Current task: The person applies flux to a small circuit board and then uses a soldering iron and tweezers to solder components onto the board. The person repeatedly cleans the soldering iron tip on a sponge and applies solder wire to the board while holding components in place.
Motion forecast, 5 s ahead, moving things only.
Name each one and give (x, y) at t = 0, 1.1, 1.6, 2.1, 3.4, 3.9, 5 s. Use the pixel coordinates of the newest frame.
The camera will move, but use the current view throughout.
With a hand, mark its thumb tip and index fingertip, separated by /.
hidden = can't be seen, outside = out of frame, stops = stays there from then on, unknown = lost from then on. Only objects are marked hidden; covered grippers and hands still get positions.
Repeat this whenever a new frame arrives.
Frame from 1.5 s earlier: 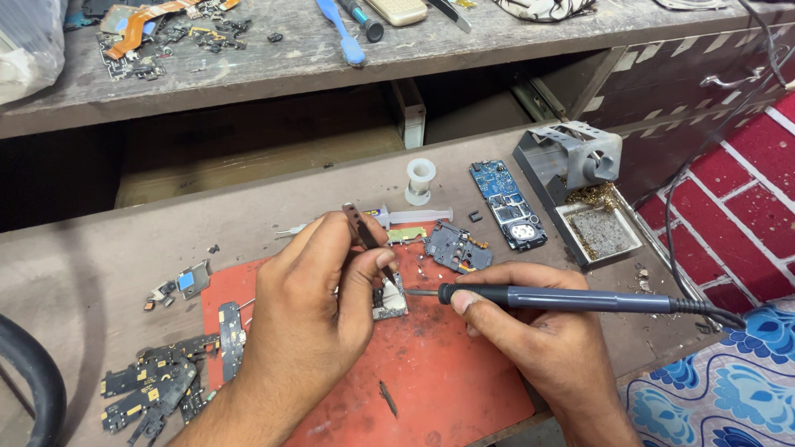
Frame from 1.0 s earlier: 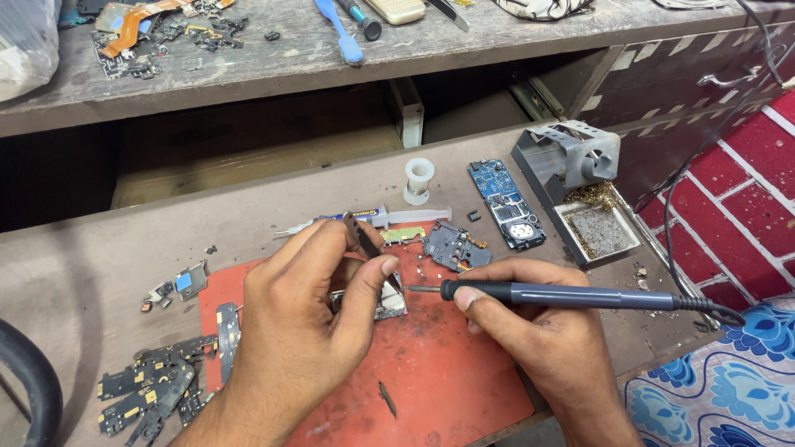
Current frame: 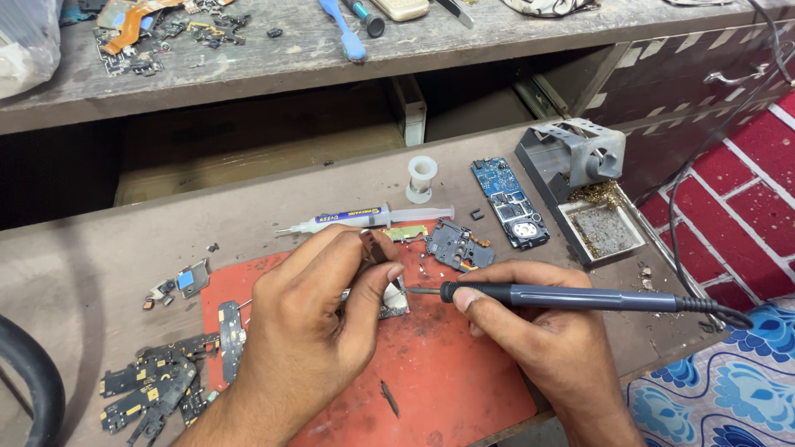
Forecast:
dark metal tweezers: (379, 257) (377, 254) (377, 253) (377, 254) (375, 249) (357, 237) (354, 238)
left hand: (387, 266)/(380, 262) (386, 262)/(379, 262) (385, 262)/(375, 265) (387, 262)/(376, 265) (376, 249)/(367, 257) (365, 239)/(359, 239) (360, 232)/(352, 249)

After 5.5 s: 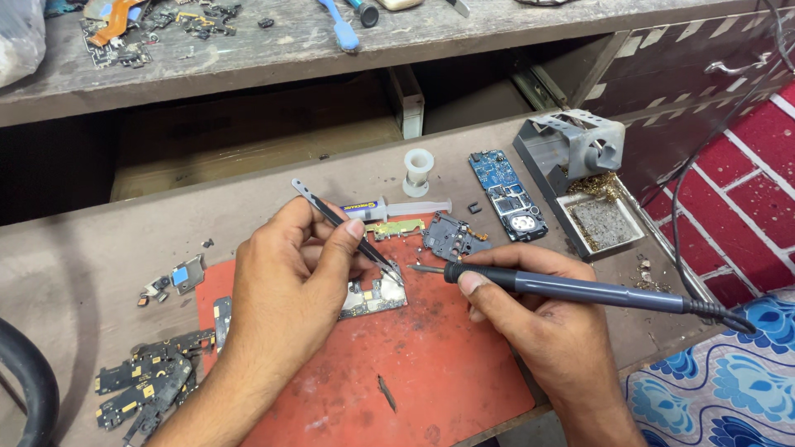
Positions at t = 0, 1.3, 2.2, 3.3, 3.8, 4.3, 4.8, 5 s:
dark metal tweezers: (347, 228) (370, 244) (360, 220) (429, 306) (404, 275) (404, 276) (408, 270) (407, 269)
left hand: (354, 227)/(346, 245) (365, 252)/(376, 247) (351, 247)/(366, 223) (389, 295)/(385, 279) (376, 276)/(413, 261) (366, 280)/(399, 274) (382, 276)/(418, 264) (381, 274)/(418, 261)
right hand: (467, 282)/(464, 267) (474, 276)/(467, 259) (479, 270)/(469, 252) stops

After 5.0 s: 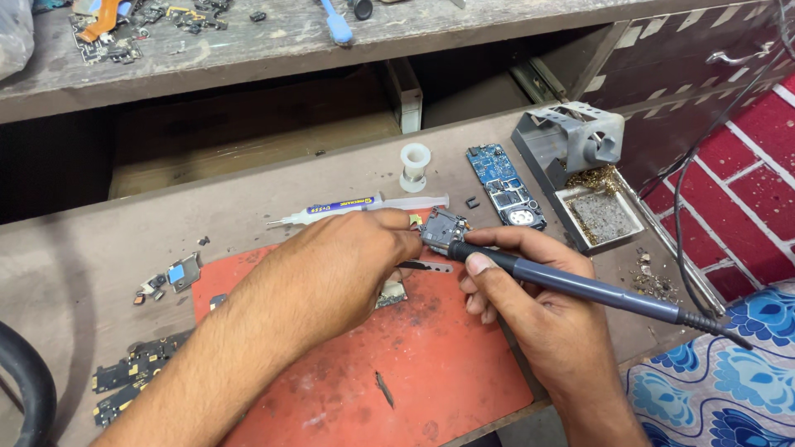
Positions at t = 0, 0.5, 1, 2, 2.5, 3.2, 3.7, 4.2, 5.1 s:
dark metal tweezers: (405, 263) (398, 252) (394, 261) (399, 260) (399, 254) (404, 237) (409, 232) (371, 212) (319, 234)
left hand: (379, 269)/(416, 255) (397, 268)/(408, 249) (380, 276)/(410, 247) (387, 275)/(407, 270) (393, 274)/(418, 249) (401, 254)/(410, 239) (399, 244)/(405, 229) (366, 237)/(381, 217) (350, 261)/(344, 244)
right hand: (478, 262)/(467, 242) (477, 263)/(467, 243) (477, 263)/(467, 243) (477, 263)/(468, 242) (478, 261)/(468, 243) (481, 260)/(470, 244) (481, 260)/(470, 242) (480, 261)/(467, 247) (460, 291)/(456, 266)

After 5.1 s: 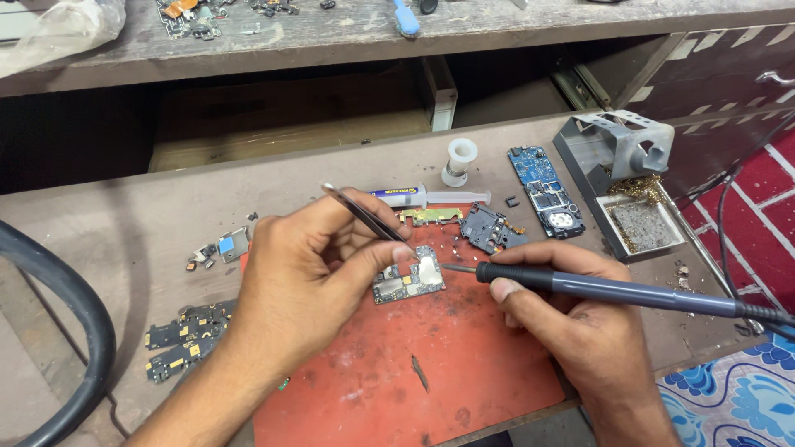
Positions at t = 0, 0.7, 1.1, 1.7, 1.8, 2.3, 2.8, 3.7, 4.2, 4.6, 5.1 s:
blue-grey soldering iron: (604, 288) (597, 286) (611, 281) (604, 293) (608, 289) (577, 306) (572, 339) (574, 345) (616, 279) stops
left hand: (398, 249)/(394, 232) (409, 258)/(400, 254) stops
right hand: (499, 290)/(495, 265) (494, 287)/(490, 273) (507, 282)/(504, 280) (500, 296)/(493, 285) (500, 294)/(494, 284) (475, 313)/(471, 289) (469, 318)/(473, 299) (469, 320)/(477, 302) (504, 284)/(502, 276) stops

